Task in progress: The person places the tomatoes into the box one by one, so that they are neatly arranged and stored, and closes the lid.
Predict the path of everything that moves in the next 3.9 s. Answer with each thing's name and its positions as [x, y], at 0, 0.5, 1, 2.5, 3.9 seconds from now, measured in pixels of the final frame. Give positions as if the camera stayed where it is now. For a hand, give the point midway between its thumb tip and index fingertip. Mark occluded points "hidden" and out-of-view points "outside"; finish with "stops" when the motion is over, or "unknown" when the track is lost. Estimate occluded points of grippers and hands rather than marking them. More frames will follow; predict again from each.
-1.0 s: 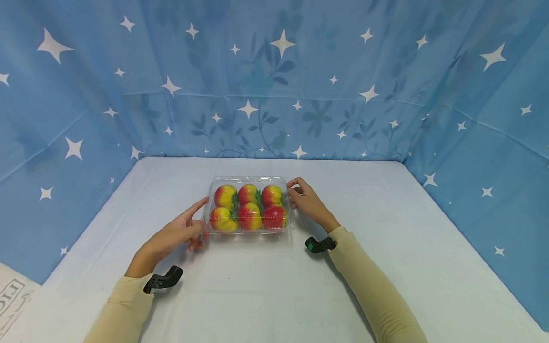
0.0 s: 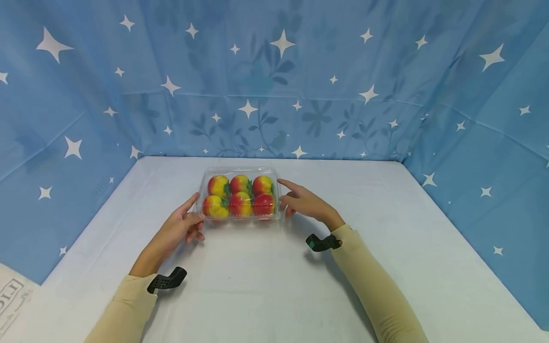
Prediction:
right hand: [282, 189] [277, 199] [277, 200] [278, 199] [281, 202]

